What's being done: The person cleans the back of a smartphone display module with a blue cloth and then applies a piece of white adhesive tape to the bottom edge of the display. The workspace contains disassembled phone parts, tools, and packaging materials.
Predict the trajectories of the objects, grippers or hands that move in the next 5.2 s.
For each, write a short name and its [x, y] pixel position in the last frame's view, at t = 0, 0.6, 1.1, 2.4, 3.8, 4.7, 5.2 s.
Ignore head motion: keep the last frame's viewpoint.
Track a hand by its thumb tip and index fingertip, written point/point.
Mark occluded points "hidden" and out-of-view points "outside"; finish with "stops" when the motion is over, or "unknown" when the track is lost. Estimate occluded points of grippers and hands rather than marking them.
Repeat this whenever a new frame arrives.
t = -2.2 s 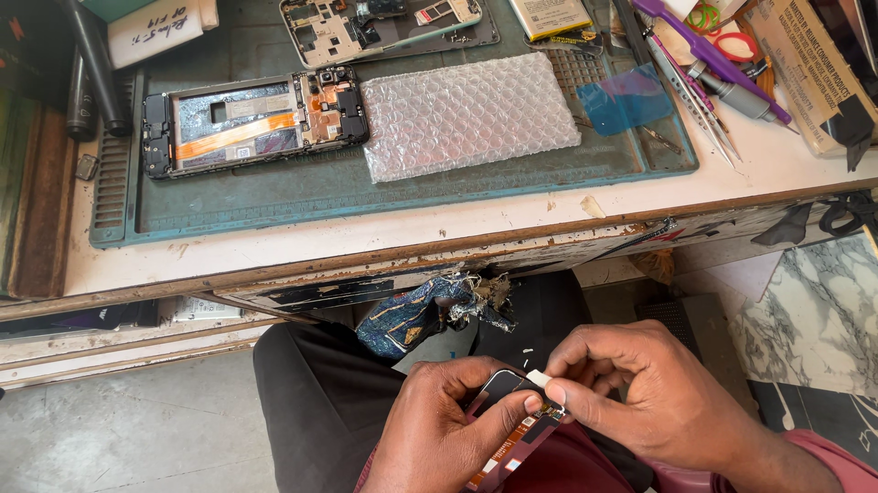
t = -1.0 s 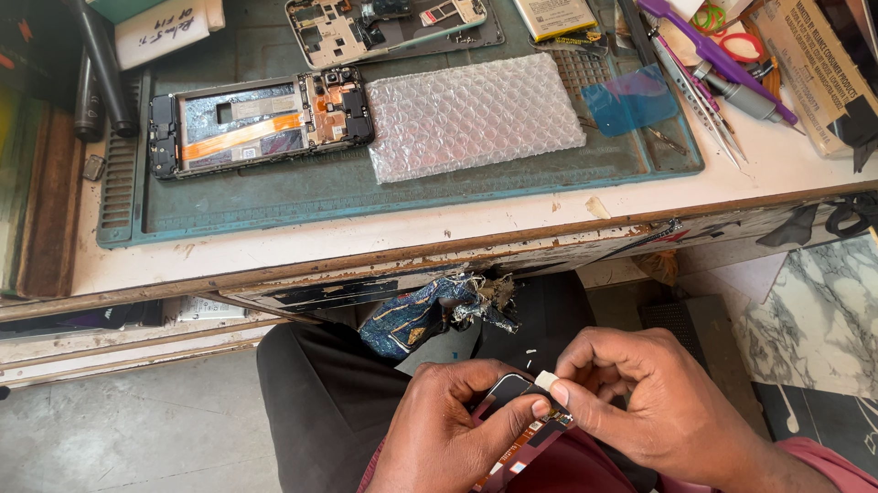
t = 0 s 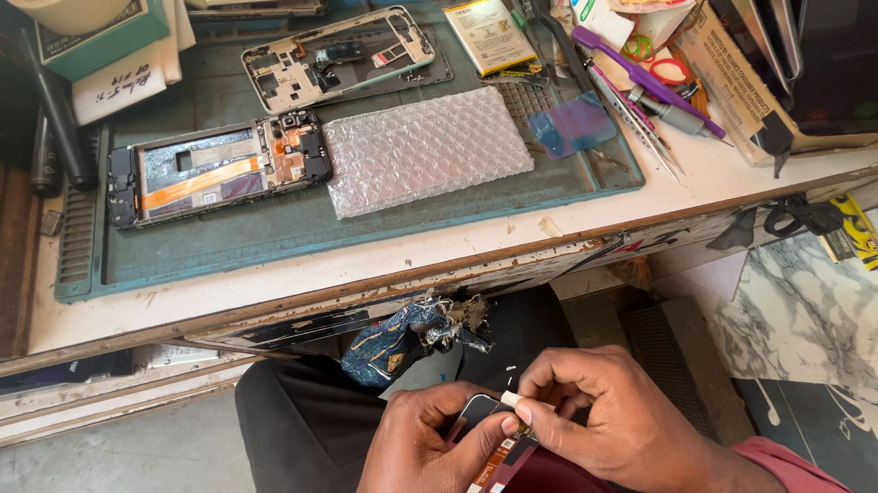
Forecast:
small strip of white adhesive tape: [516, 401] [516, 391] stops
left hand: [512, 423]/[505, 417] [507, 408]/[506, 408] [501, 401]/[500, 406] [510, 411]/[504, 408] [503, 405]/[499, 412] [500, 403]/[496, 408] [498, 402]/[497, 393]
right hand: [523, 414]/[528, 415] [539, 403]/[525, 398] [535, 396]/[530, 395] [525, 401]/[524, 401] [544, 394]/[536, 393] [539, 399]/[535, 390] [540, 398]/[529, 387]

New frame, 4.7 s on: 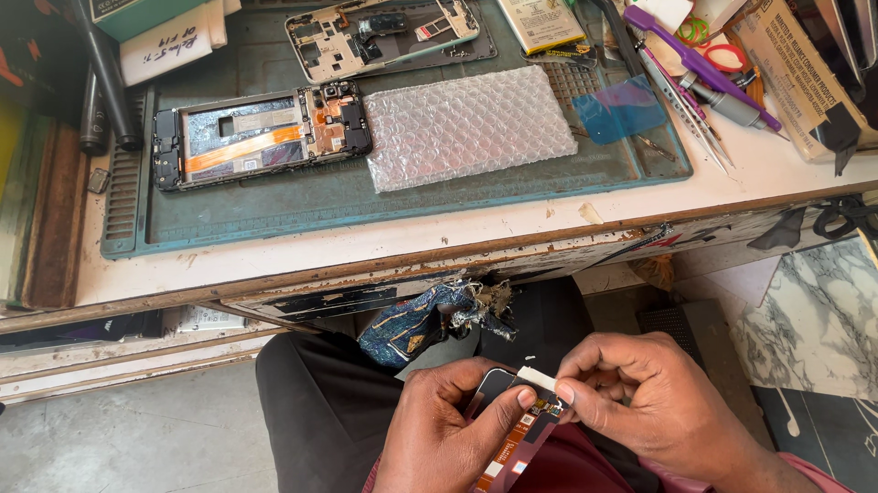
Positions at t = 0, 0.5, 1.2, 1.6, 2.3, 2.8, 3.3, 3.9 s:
right hand: [567, 391]/[562, 381] [568, 390]/[557, 378] [558, 389]/[557, 386] [561, 391]/[560, 389] [555, 397]/[553, 387] [550, 396]/[552, 389] [559, 404]/[548, 385] [633, 330]/[630, 312]

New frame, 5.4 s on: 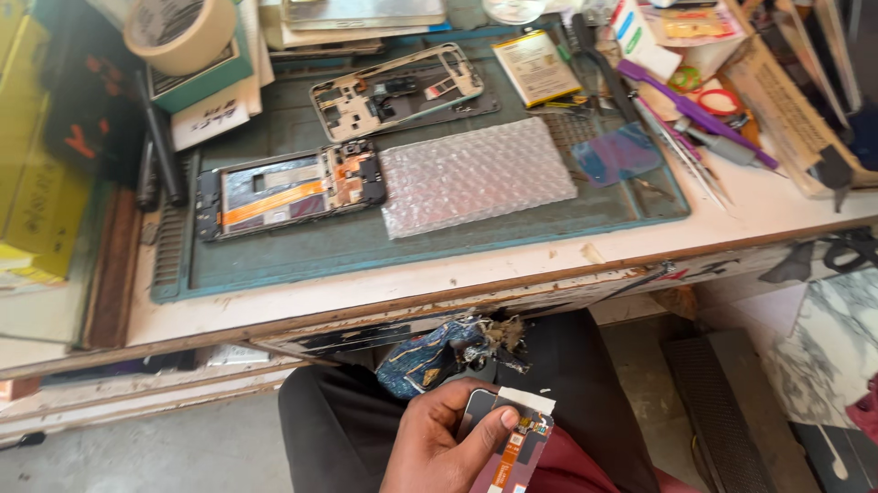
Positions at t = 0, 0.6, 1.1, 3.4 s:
black phone display module with orange flex cable: [503, 445] [495, 433] [493, 430] [521, 439]
small strip of white adhesive tape: [527, 400] [513, 387] [507, 384] [557, 411]
left hand: [513, 414]/[513, 416] [498, 401]/[497, 407] [490, 396]/[491, 398] [540, 421]/[533, 425]
right hand: [834, 189]/[853, 114] [578, 405]/[579, 330] [593, 400]/[605, 301] unknown

